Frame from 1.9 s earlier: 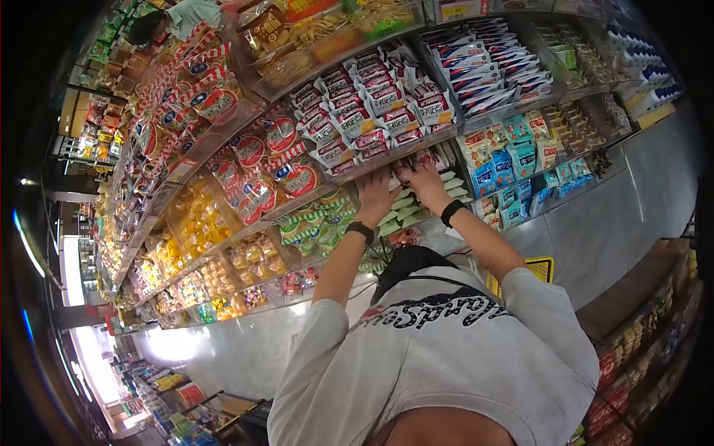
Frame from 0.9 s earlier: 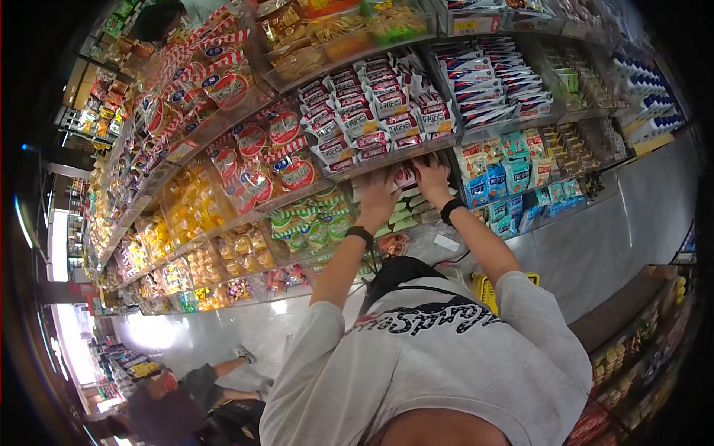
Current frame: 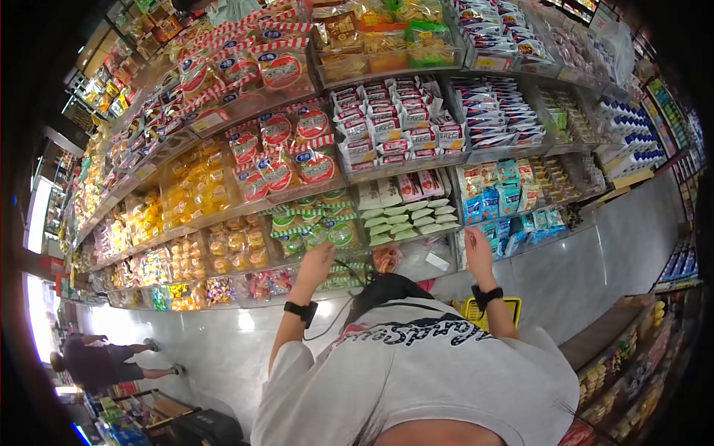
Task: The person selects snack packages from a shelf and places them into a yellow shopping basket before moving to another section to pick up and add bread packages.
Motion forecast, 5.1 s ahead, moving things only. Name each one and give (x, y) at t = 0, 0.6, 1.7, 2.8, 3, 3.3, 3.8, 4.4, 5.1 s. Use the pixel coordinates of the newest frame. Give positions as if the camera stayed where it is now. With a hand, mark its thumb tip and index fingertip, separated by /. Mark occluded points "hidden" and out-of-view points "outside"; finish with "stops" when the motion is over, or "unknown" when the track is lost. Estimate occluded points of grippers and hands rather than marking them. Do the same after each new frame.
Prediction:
small white paper scrap: hidden hidden (450, 298) (434, 293) (431, 294) (426, 302) (421, 303) hidden hidden
left hand: (333, 251)/(333, 245) (292, 323)/(290, 321) (311, 221)/(317, 219) (300, 207)/(306, 208) (299, 200)/(306, 200) (303, 209)/(307, 204) (326, 241)/(332, 238) (338, 305)/(337, 303) (345, 297)/(345, 281)
right hand: (467, 238)/(466, 230) (378, 177)/(380, 146) (448, 303)/(454, 295) (426, 301)/(428, 292) (421, 303)/(425, 293) (422, 307)/(426, 298) (418, 308)/(422, 300) (413, 318)/(418, 310) (427, 324)/(432, 318)

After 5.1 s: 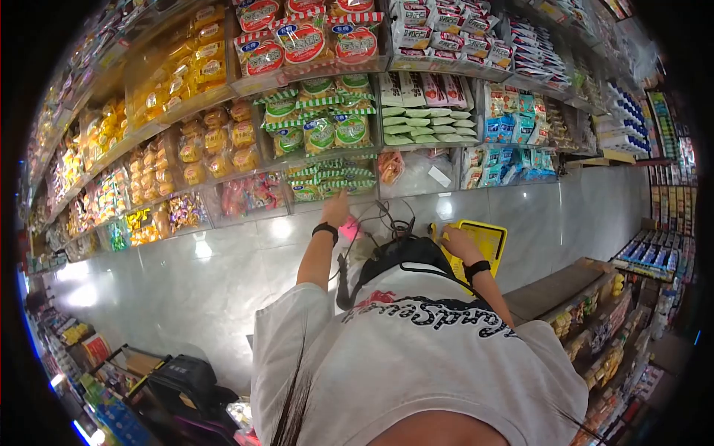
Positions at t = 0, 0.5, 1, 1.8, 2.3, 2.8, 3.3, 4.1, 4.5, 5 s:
yellow shopping basket: (479, 245) (479, 245) (479, 245) (472, 275) (480, 279) (482, 274) (479, 277) (435, 256) (405, 255) (374, 261)
left hand: (344, 206)/(344, 188) (333, 295)/(329, 299) (365, 333)/(362, 332) (283, 348)/(281, 347) (295, 319)/(289, 312) (332, 328)/(329, 321) (346, 313)/(347, 306) (301, 352)/(297, 348) (288, 384)/(287, 382) (288, 372)/(287, 369)
right hand: (443, 239)/(445, 234) (458, 246)/(458, 242) (466, 260)/(469, 257) (421, 291)/(422, 289) (441, 321)/(447, 323) (441, 328)/(448, 329) (448, 338)/(456, 338) (444, 316)/(452, 313) (431, 315)/(442, 309) (422, 319)/(434, 310)

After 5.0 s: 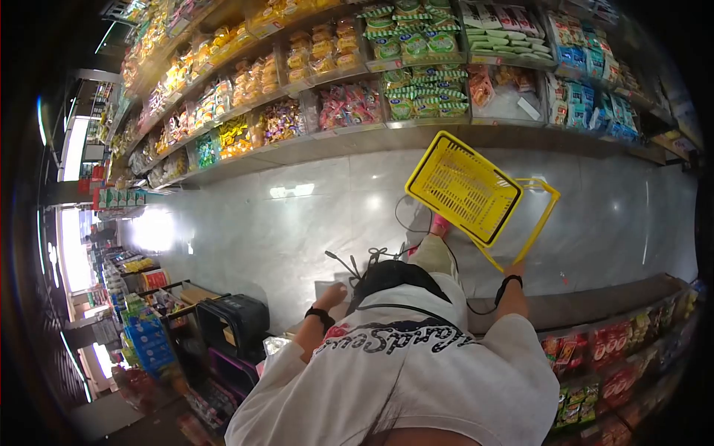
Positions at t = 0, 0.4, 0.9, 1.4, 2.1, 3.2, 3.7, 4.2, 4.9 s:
yellow shopping basket: (464, 190) (448, 189) (437, 179) (446, 180) stops
wrapped bread bun: hidden hidden (347, 61) (347, 61) (347, 61) (343, 62) (322, 64) (208, 87) (211, 105)
left hand: (345, 290)/(346, 289) (349, 261)/(349, 258) (334, 223)/(335, 223) (274, 245)/(273, 249) (254, 137)/(254, 128) (246, 101)/(248, 82) (210, 118)/(213, 111) (191, 94)/(191, 83) (206, 97)/(211, 97)
right hand: (507, 266)/(520, 260) (510, 250)/(518, 243) (493, 219)/(492, 220) (376, 234)/(380, 239) (321, 127)/(327, 123) (318, 65)/(327, 49) (306, 63)/(313, 57) (207, 86)/(213, 79) (207, 95)/(212, 91)

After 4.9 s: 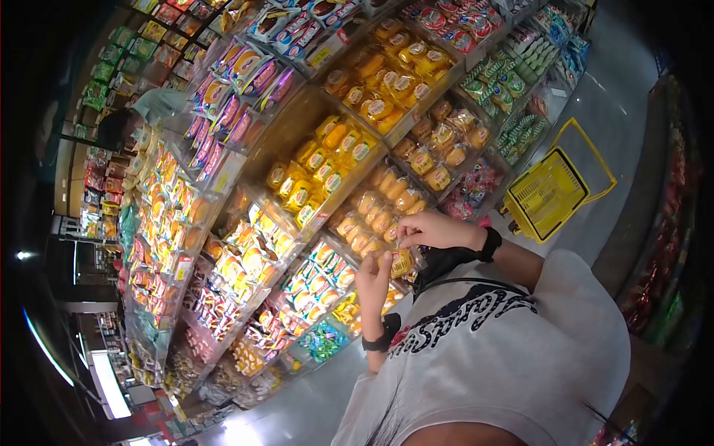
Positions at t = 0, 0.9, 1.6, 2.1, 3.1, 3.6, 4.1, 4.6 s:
wrapped bread bun: (400, 262) (424, 216) (457, 194) (472, 168) (426, 211) (427, 239) (423, 215) (425, 220)
wrapped bread bun: (455, 155) (449, 149) (471, 157) (475, 144) (455, 154) stops
left hand: (388, 255)/(386, 253) (411, 208)/(411, 213) (448, 178)/(449, 185) (477, 155)/(460, 159) (422, 211)/(408, 219) (423, 238)/(411, 243) (422, 209)/(408, 218) (425, 214)/(407, 229)
right hand: (405, 246)/(403, 238) (446, 145)/(433, 129) (485, 163)/(465, 136) (485, 148)/(464, 139) (451, 151)/(444, 150) (456, 151)/(446, 145) (482, 139)/(475, 132) (480, 129)/(470, 124)

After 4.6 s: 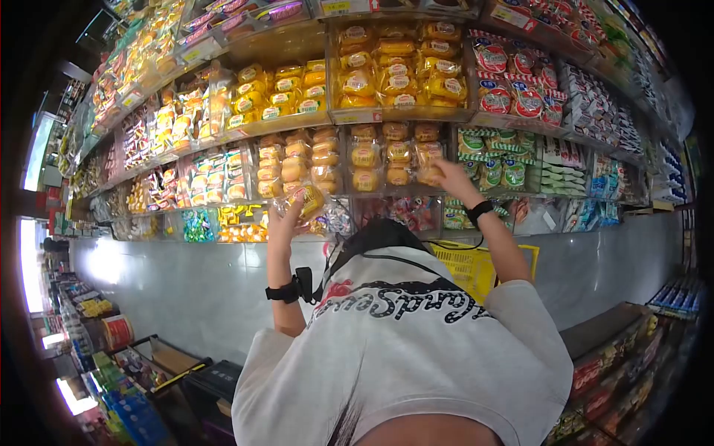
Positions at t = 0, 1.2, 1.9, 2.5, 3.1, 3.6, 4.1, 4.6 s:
wrapped bread bun: (306, 202) (326, 207) (315, 210) (321, 207) (318, 207) (317, 206) (320, 199) (298, 203)
wrapped bread bun: (430, 154) (430, 154) (430, 154) (430, 154) (427, 153) (426, 152) (350, 182) (319, 204)
left hand: (302, 198)/(289, 197) (318, 200)/(321, 198) (306, 202)/(309, 202) (313, 196)/(315, 199) (314, 199)/(313, 199) (311, 201)/(311, 199) (314, 199)/(312, 190) (296, 202)/(296, 199)
right hand: (435, 177)/(430, 166) (397, 177)/(400, 168) (397, 187)/(392, 173) (395, 182)/(392, 175) (421, 163)/(427, 143) (424, 151)/(428, 150) (346, 168)/(351, 164) (310, 223)/(306, 195)

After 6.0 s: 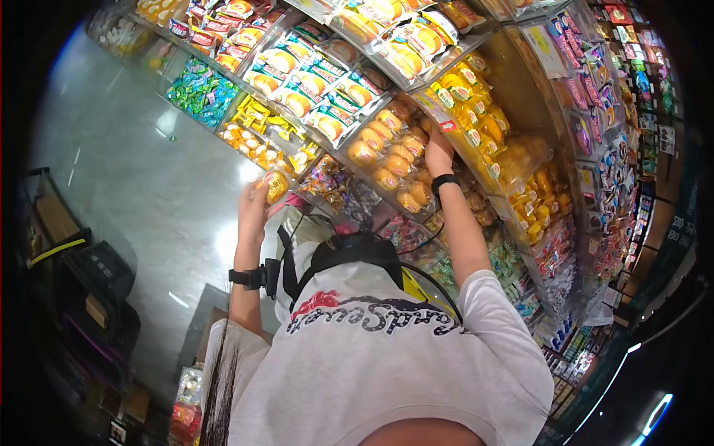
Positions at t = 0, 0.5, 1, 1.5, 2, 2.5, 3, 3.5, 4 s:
wrapped bread bun: (273, 186) (354, 168) (435, 160) hidden hidden hidden hidden hidden hidden
left hand: (265, 183)/(265, 179) (353, 171)/(349, 159) (430, 162)/(429, 141) (431, 182)/(439, 161) (432, 187)/(440, 164) (423, 186)/(428, 162) (414, 187)/(414, 161) (439, 222)/(449, 207) (447, 248)/(453, 241)
right hand: (435, 137)/(435, 130) (425, 136)/(428, 134) (437, 170)/(447, 155) (451, 174)/(458, 163) (451, 157)/(451, 154) (443, 161)/(453, 147) (464, 200)/(462, 192) (461, 230)/(467, 220) (472, 222)/(487, 217)

